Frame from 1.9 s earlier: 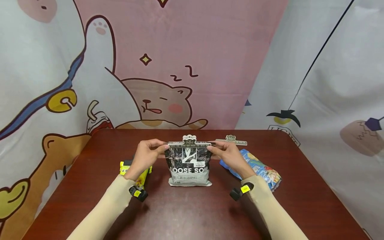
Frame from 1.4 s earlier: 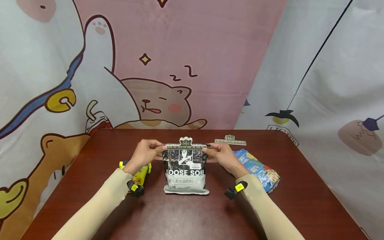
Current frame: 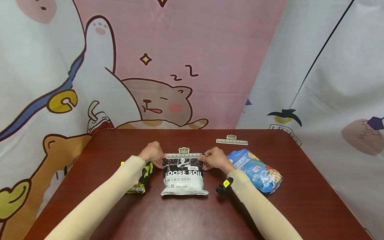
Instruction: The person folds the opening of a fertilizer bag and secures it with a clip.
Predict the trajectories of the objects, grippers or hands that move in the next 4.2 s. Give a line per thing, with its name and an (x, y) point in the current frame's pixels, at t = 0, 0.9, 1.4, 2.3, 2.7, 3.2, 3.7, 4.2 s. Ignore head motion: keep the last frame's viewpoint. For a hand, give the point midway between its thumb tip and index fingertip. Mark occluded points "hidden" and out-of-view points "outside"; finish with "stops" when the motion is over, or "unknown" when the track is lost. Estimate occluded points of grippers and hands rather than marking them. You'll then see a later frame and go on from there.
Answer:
left hand: (169, 158) (179, 148) (198, 148) (233, 167) (236, 170) (237, 170) (238, 170) (236, 165)
right hand: (204, 161) (215, 151) (233, 146) (252, 147) (253, 150) (254, 154) (253, 153) (257, 149)

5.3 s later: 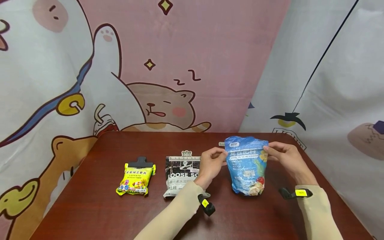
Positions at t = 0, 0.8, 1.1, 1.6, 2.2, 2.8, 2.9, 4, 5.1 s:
blue fertilizer bag: (247, 166) (241, 165) (242, 164) (240, 164) (240, 165) (239, 168) (240, 169) (241, 172) (242, 174)
left hand: (232, 153) (229, 156) (228, 154) (227, 150) (229, 151) (230, 156) (230, 157) (246, 158) (248, 161)
right hand: (269, 148) (269, 155) (268, 155) (264, 149) (263, 153) (261, 155) (262, 157) (255, 158) (252, 161)

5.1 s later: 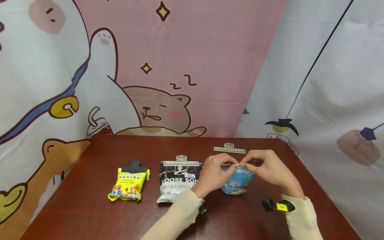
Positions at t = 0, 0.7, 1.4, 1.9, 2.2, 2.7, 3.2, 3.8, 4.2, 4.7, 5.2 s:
left hand: (243, 165) (240, 165) (238, 166) (236, 166) (236, 166) (233, 166) (232, 166) (228, 166) (227, 165) stops
right hand: (246, 166) (249, 165) (251, 165) (254, 166) (254, 166) (256, 166) (256, 166) (259, 166) (260, 166) (261, 165) (265, 165)

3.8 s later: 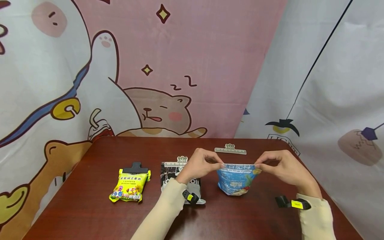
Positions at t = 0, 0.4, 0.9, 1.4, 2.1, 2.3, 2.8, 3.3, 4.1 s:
right hand: (260, 167) (261, 166) (262, 166) (265, 165) (265, 164) (264, 160) (255, 153) (249, 146) (238, 147)

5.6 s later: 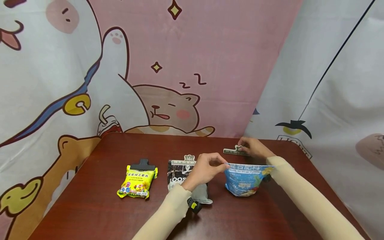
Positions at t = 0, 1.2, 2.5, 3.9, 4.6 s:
piano-key patterned clip: (238, 151) (245, 155) (256, 151) (260, 153) (253, 159)
right hand: (244, 149) (251, 152) (265, 147) (270, 150) (259, 157)

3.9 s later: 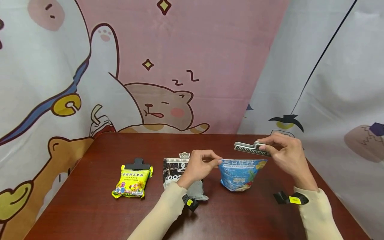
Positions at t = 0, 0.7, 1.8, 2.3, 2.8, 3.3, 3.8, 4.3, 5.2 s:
piano-key patterned clip: (253, 149) (246, 156) (242, 160) (244, 160) (246, 160) (247, 160) (245, 159) (244, 157) (241, 153)
right hand: (263, 145) (253, 153) (248, 157) (247, 157) (256, 156) (267, 164) (266, 164) (265, 161) (260, 157)

